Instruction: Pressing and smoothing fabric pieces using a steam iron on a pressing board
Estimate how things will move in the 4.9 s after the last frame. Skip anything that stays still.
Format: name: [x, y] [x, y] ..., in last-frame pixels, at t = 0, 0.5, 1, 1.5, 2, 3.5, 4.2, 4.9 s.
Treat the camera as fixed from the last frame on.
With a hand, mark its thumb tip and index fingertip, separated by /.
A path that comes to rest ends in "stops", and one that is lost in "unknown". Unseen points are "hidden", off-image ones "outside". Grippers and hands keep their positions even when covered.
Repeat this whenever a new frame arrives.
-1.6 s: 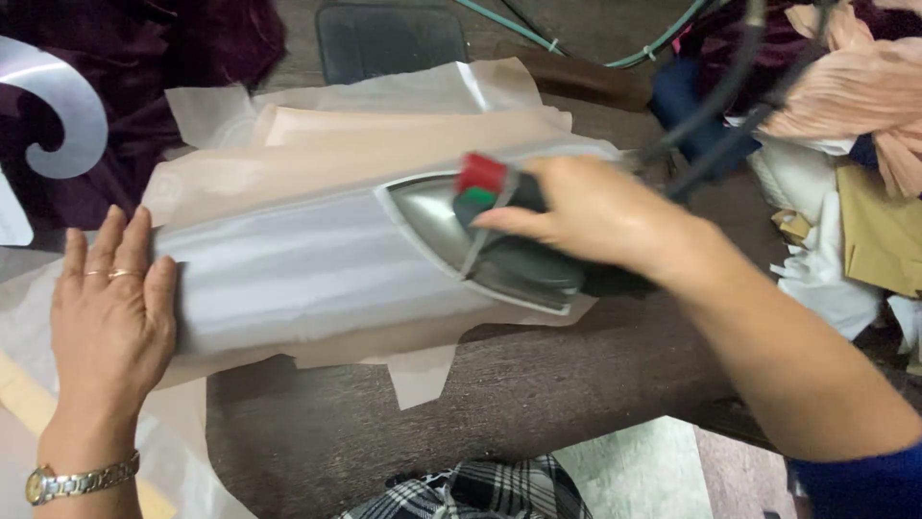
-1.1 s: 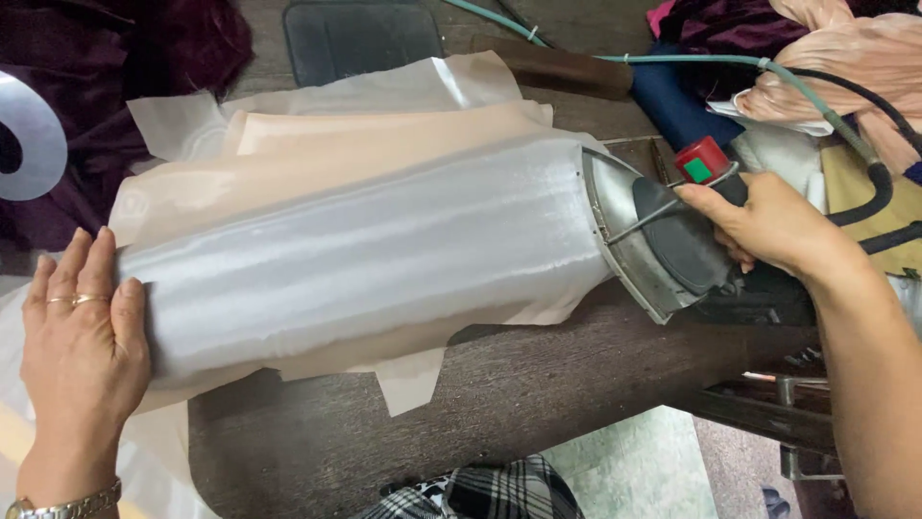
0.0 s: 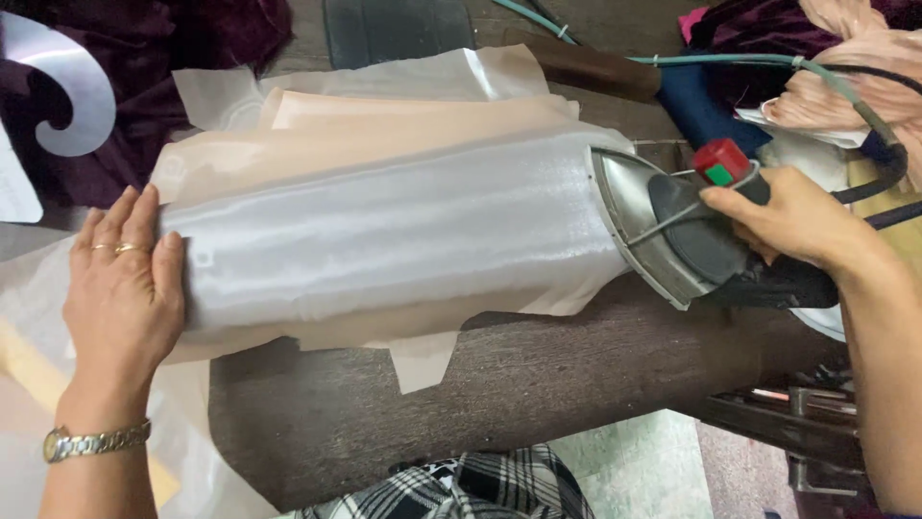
steam iron: [699, 231] [576, 264] [326, 298] [381, 289] [694, 242] outside [392, 6] [392, 6]
sheer peach fabric: [396, 231] [375, 257] [327, 223] [368, 215] [389, 221] [346, 139] [397, 215] [386, 194]
left hand: [169, 238]/[147, 190] [153, 236]/[151, 191] [77, 215]/[151, 196] [103, 208]/[149, 193] [152, 236]/[152, 188] [163, 254]/[145, 197] [111, 237]/[106, 234] [117, 137]/[109, 150]
right hand: [704, 190]/[749, 225] [571, 252]/[605, 248] [255, 328]/[333, 270] [321, 326]/[388, 272] [680, 187]/[722, 224] outside [598, 133]/[595, 129] [577, 58]/[587, 60]

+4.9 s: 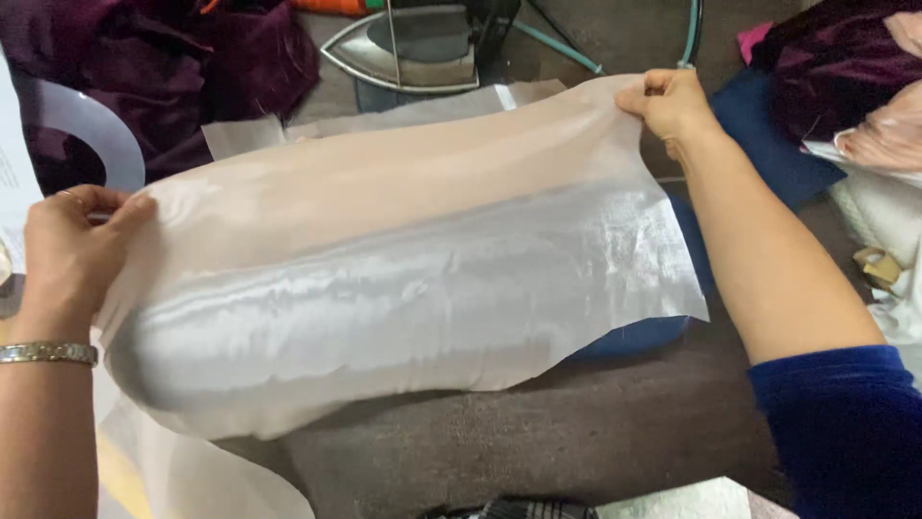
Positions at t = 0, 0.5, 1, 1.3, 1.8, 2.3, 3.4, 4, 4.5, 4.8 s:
steam iron: [418, 50] [418, 50] [418, 50] [418, 50] [407, 40] [546, 87] [691, 245] [502, 300] [178, 423] [207, 439]
sheer peach fabric: [403, 259] [425, 269] [418, 292] [409, 267] [385, 230] [412, 276] [393, 361] [305, 385] [345, 444] [345, 444]
left hand: [146, 201]/[138, 213] [166, 238]/[155, 203] [230, 340]/[198, 277] [235, 337]/[197, 276] [246, 332]/[207, 277] [234, 335]/[200, 277] [228, 343]/[200, 286] [197, 350]/[158, 296] outside outside
right hand: [614, 97]/[625, 100] [644, 123]/[649, 90] [641, 238]/[638, 192] [564, 112]/[565, 57] [407, 35]/[423, 20] [595, 48]/[618, 23] [724, 224]/[752, 230] [493, 283]/[528, 269] [73, 443]/[205, 350] [94, 489]/[204, 392]

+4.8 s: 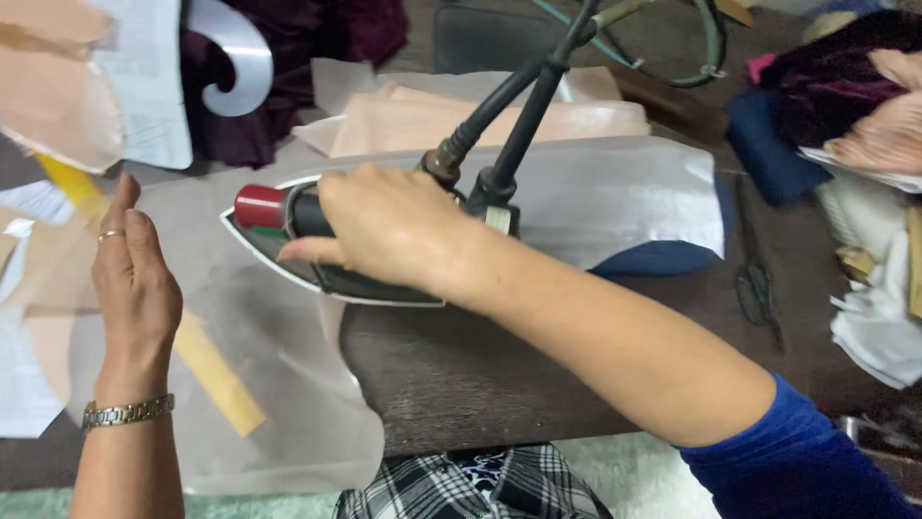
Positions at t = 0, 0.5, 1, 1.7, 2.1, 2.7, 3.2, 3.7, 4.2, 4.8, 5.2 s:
steam iron: [360, 245] [552, 264] [767, 274] [818, 215] [701, 216] [619, 225] [586, 242] [471, 205] [533, 213] [778, 226] [758, 152]
sheer peach fabric: [540, 195] [497, 173] [513, 190] [524, 181] [504, 181] [461, 189] [456, 168] [453, 122] [451, 152] [497, 177] [500, 160]
left hand: [135, 214]/[130, 180] [324, 181]/[306, 134] [321, 186]/[304, 142] [320, 187]/[305, 144] [322, 174]/[311, 144] [305, 105]/[280, 142] [341, 165]/[339, 133] [246, 118]/[279, 92] [324, 158]/[324, 143] stops
right hand: [281, 259]/[353, 217] [524, 258]/[557, 241] [771, 222]/[820, 278] [825, 166]/[850, 199] [732, 184]/[763, 197] [634, 220]/[648, 199] [597, 248]/[630, 222] [441, 206]/[490, 178] [520, 200]/[531, 177] [794, 176]/[825, 206] [766, 90]/[801, 120]

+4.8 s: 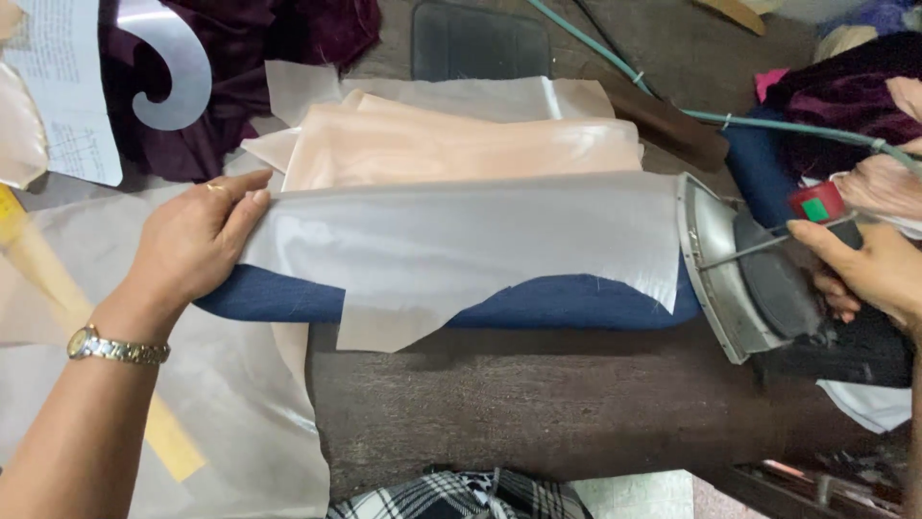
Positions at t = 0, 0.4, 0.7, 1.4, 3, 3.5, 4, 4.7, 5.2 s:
steam iron: [771, 274] [756, 189] [598, 44] [473, 20] stops
sheer peach fabric: [461, 223] [465, 206] [460, 200] [445, 190] [695, 242] [701, 252] [703, 251] [599, 144] [498, 190]
left hand: [264, 198]/[270, 180] [266, 199]/[270, 178] [267, 206]/[272, 181] [276, 213]/[272, 186] [363, 299]/[327, 305] [343, 302]/[331, 308] [377, 297]/[340, 289] [47, 33]/[24, 42] [244, 416]/[229, 400]
right hand: [792, 226]/[823, 263] [771, 128]/[806, 164] [585, 19]/[633, 29] outside [849, 275]/[858, 246] [666, 319]/[675, 313] [781, 265]/[783, 258] [791, 134]/[783, 119] [877, 258]/[875, 246]

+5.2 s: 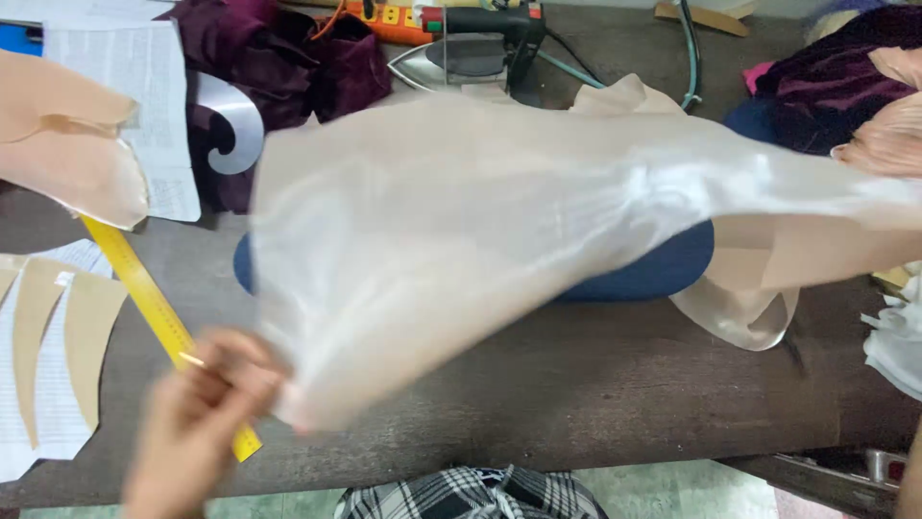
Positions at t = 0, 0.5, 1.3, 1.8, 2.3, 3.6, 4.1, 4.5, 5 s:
sheer peach fabric: [490, 202] [527, 254] [516, 251] [535, 242] [502, 214] [504, 197] [504, 207] [538, 254] [544, 277]
left hand: [273, 379]/[262, 366] [377, 341]/[377, 329] [338, 272]/[315, 270] [344, 215]/[330, 222] [331, 133]/[315, 123] [430, 306]/[438, 257] [442, 272]/[443, 268] [472, 405]/[472, 408] [464, 433]/[452, 431]
right hand: [891, 229]/[886, 218] [825, 237]/[814, 214] [817, 248]/[803, 231] [816, 223]/[799, 209] [858, 212]/[849, 209] [718, 233]/[709, 186] [676, 211]/[681, 183] [809, 253]/[791, 209] [750, 360]/[728, 323]

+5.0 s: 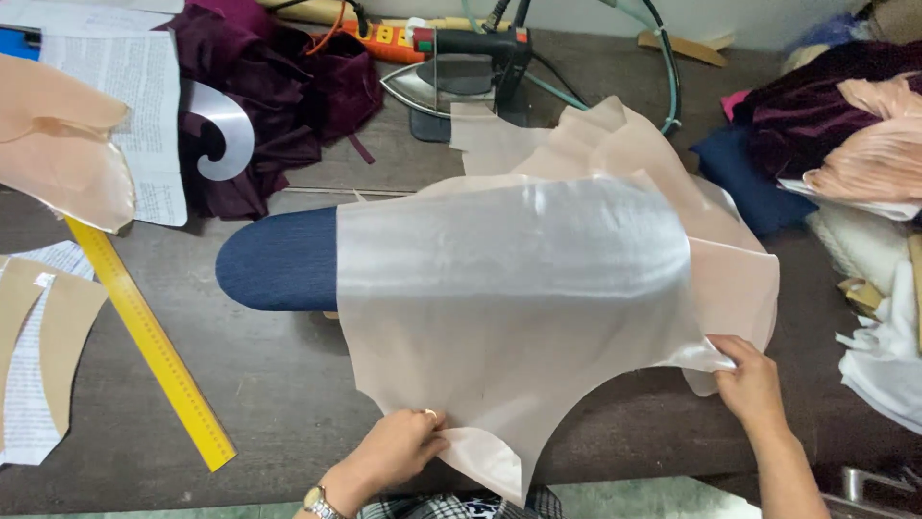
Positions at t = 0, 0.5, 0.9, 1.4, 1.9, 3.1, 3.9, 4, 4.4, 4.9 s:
steam iron: [454, 81] [454, 81] [454, 81] [454, 81] [454, 81] [554, 50] [623, 238] [590, 239] [456, 232] [374, 235]
sheer peach fabric: [526, 288] [527, 292] [522, 292] [502, 283] [495, 270] [476, 244] [458, 266] [455, 265] [432, 299] [432, 299]
left hand: [444, 444]/[431, 442] [397, 363]/[392, 348] [368, 291]/[348, 290] [345, 319]/[331, 331] [374, 261]/[361, 212] [370, 265]/[355, 212] [365, 263]/[347, 211] [365, 264]/[348, 211] [284, 246]/[273, 208] [238, 242]/[233, 213]
right hand: [728, 376]/[707, 339] [707, 392]/[712, 337] [677, 237]/[676, 214] [647, 233]/[652, 204] [605, 224]/[606, 186] [577, 32]/[603, 21] [671, 235]/[654, 216] [631, 232]/[618, 212] [462, 228]/[490, 209] [348, 218]/[384, 194]

